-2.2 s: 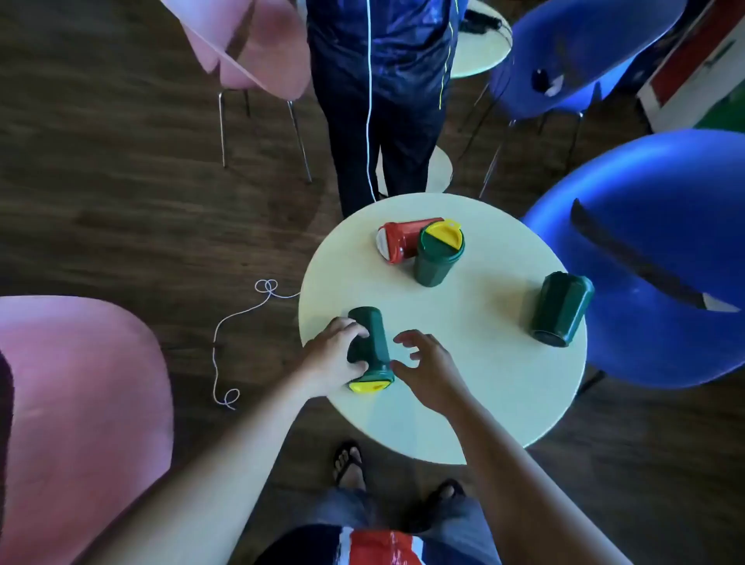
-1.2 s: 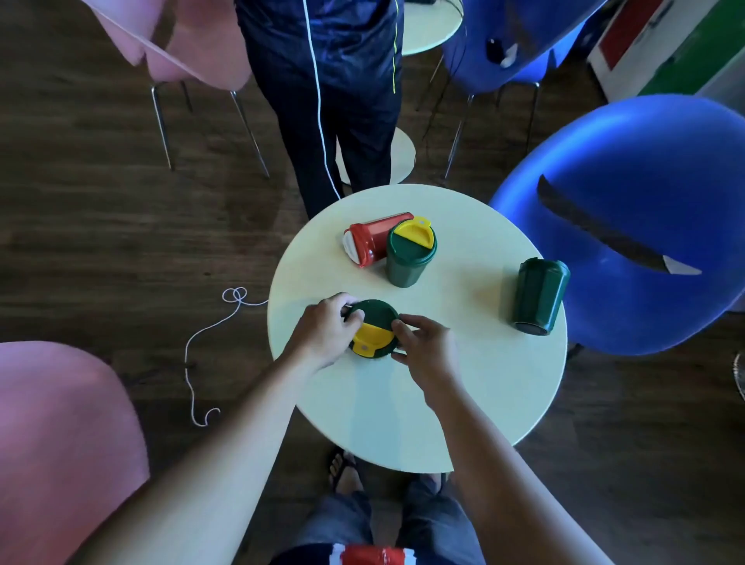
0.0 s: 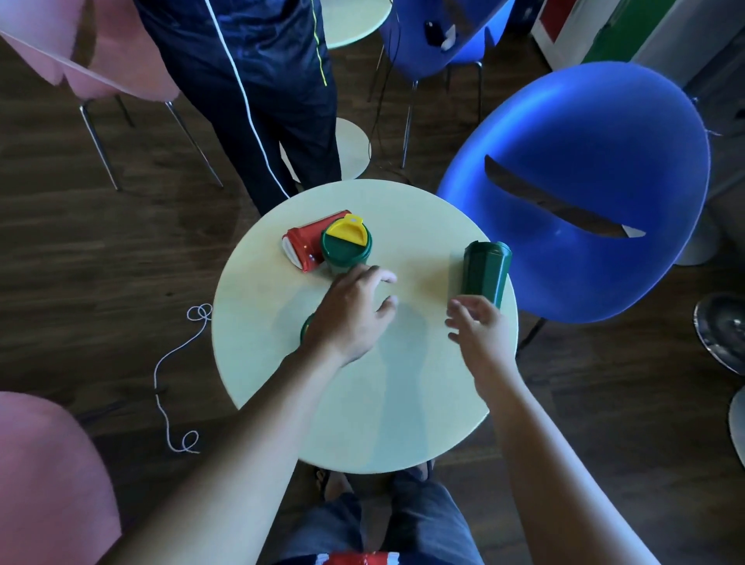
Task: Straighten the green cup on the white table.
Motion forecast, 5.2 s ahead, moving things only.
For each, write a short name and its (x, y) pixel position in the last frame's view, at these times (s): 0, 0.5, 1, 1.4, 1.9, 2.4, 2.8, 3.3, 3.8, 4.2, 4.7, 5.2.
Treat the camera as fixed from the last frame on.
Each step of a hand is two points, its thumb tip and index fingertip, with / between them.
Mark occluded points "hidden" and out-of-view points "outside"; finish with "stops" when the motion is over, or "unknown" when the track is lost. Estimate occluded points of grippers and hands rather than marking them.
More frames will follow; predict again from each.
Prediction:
green cup with yellow lid flap: (310, 331) (310, 331) (310, 331) (310, 331) (339, 332) (336, 335) (336, 335) (337, 337) (338, 334) (338, 335) stops
green cup with yellow lid flap: (485, 274) (487, 276) (470, 287) (417, 315) (403, 326) (387, 337) (387, 334) (390, 332) stops
green cup with yellow lid flap: (347, 246) (347, 246) (347, 246) (347, 246) (347, 246) (347, 246) (347, 246) (347, 246) (347, 246) (347, 246) (346, 248) (360, 253)
left hand: (392, 299)/(391, 283) (503, 290)/(467, 271) (469, 326)/(454, 284) (410, 348)/(395, 308) (356, 345)/(339, 295) (352, 359)/(323, 304) (352, 359)/(326, 304) (338, 367)/(332, 303) (350, 357)/(325, 299) (356, 359)/(328, 295) (334, 240)/(319, 225) (353, 242)/(349, 230)
right hand: (451, 303)/(447, 305) (509, 291)/(510, 285) (519, 264)/(494, 272) (436, 310)/(434, 304) (411, 328)/(420, 320) (394, 337)/(407, 325) (400, 333)/(408, 325) (402, 331)/(414, 331) (398, 327)/(408, 317) (401, 324)/(413, 313) (382, 246)/(385, 238) (380, 240)/(387, 239)

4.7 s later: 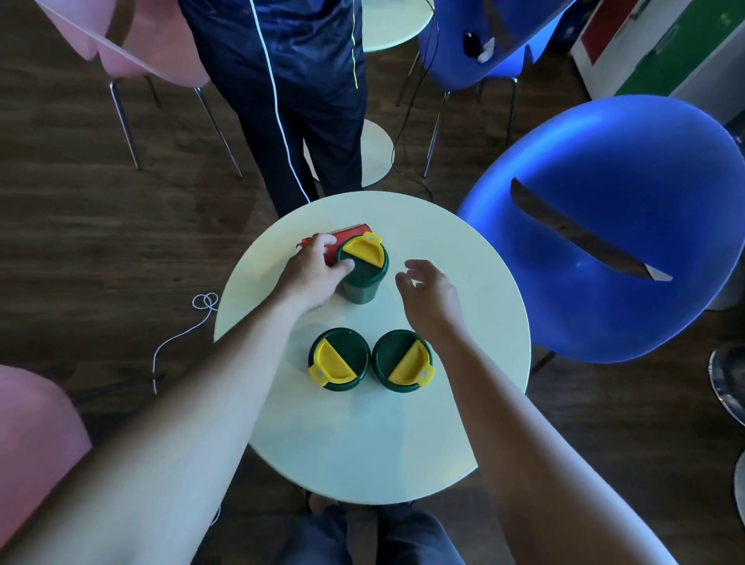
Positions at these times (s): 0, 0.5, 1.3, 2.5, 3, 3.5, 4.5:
green cup with yellow lid flap: (362, 267) (377, 274) (390, 302) (381, 305) (381, 305) (381, 305) (386, 300)
red cup with white lid flap: (338, 240) (338, 240) (338, 240) (324, 247) (323, 269) (322, 285) (330, 302)
left hand: (352, 260)/(337, 241) (372, 265)/(368, 250) (383, 292)/(377, 280) unknown
right hand: (401, 272)/(405, 263) (400, 265)/(407, 263) (415, 301)/(415, 296) (331, 243)/(330, 246) (341, 248)/(345, 255) (360, 273)/(357, 267) (397, 305)/(394, 292)

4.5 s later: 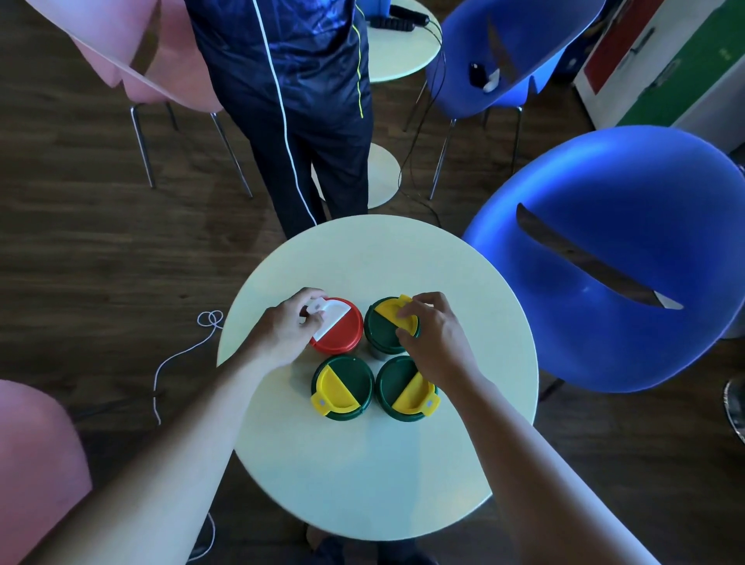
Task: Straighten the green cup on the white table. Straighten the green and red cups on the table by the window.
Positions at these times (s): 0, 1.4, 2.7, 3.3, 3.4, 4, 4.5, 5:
left hand: (322, 312)/(326, 296) outside unknown
right hand: (402, 331)/(399, 317) outside unknown

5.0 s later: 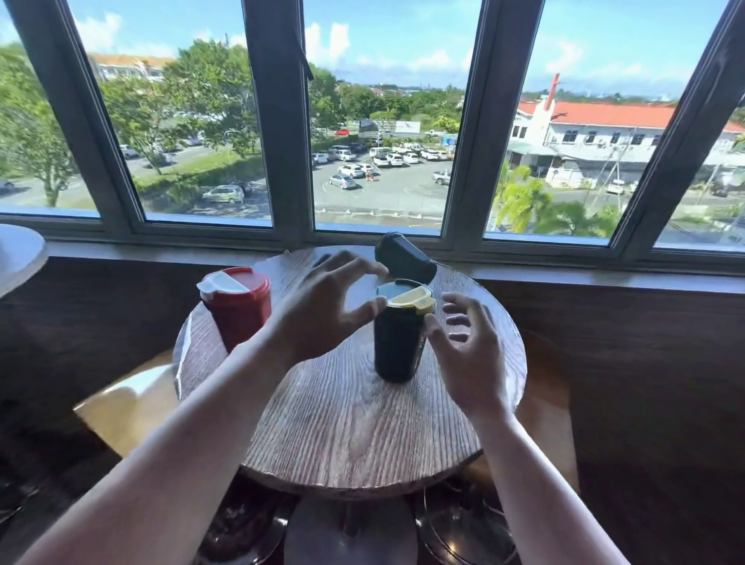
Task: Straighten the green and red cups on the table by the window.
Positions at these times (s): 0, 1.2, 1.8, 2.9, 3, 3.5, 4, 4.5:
red cup with white lid flap: (239, 308) (314, 311) (338, 325) stops
green cup with yellow lid flap: (405, 257) (405, 257) (405, 257) (405, 257) (404, 257) (399, 248) (365, 267) (373, 268)
left hand: (383, 299)/(384, 271) (322, 317)/(296, 274) (350, 333)/(325, 287) (371, 241)/(365, 249) (375, 243)/(371, 248) (371, 217)/(373, 227) (363, 249)/(352, 251) (363, 257)/(358, 258)
right hand: (427, 317)/(439, 297) (380, 287)/(384, 274) (411, 309)/(411, 300) (417, 239)/(417, 242) (415, 238)/(416, 243) (395, 246)/(405, 236) (377, 289)/(369, 269) (398, 263)/(392, 268)

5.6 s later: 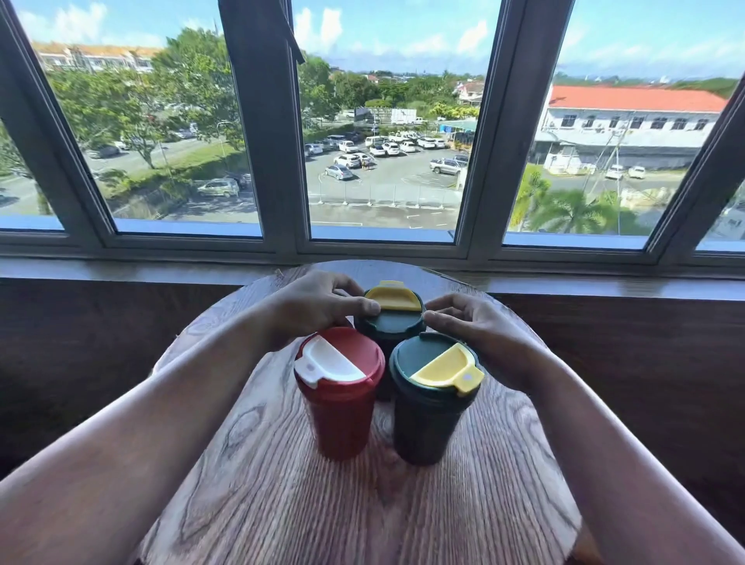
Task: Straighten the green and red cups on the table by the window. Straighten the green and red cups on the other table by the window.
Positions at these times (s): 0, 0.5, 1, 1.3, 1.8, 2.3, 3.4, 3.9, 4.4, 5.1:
left hand: (384, 308)/(370, 307) (379, 304)/(370, 304) (354, 280)/(346, 261) (180, 333)/(185, 278) outside outside outside outside outside outside
right hand: (425, 316)/(419, 313) (426, 314)/(421, 312) (417, 262)/(422, 257) (195, 301)/(212, 269) outside outside outside outside outside outside

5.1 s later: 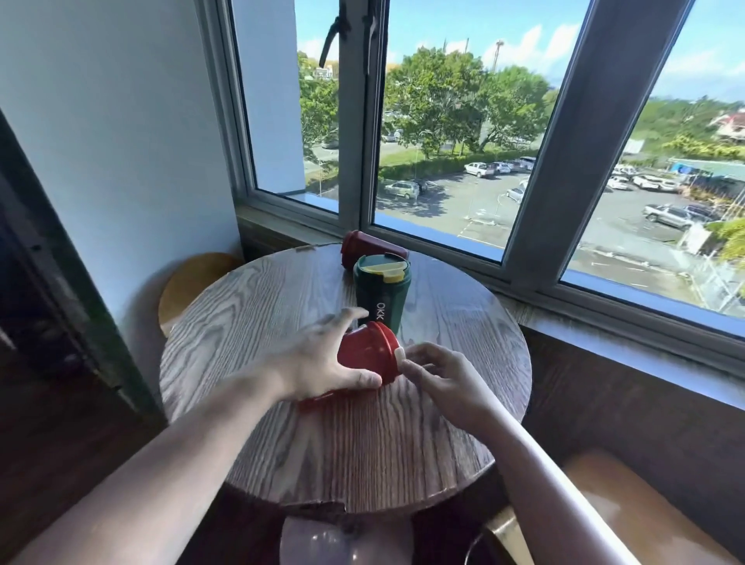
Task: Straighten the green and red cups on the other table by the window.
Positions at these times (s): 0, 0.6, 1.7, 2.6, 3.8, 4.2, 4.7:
red cup with white lid flap: (353, 361) (288, 338) (322, 281) (325, 287) stops
left hand: (381, 381)/(369, 310) (328, 359)/(307, 281) (334, 291)/(313, 243) (306, 223)/(319, 224) (351, 208)/(356, 224) (359, 229)/(359, 232) (367, 233)/(365, 237)
right hand: (399, 363)/(397, 367) (318, 307)/(321, 299) (385, 287)/(386, 271) (401, 247)/(401, 237) (368, 245)/(373, 224) (379, 228)/(369, 242) (385, 237)/(379, 252)

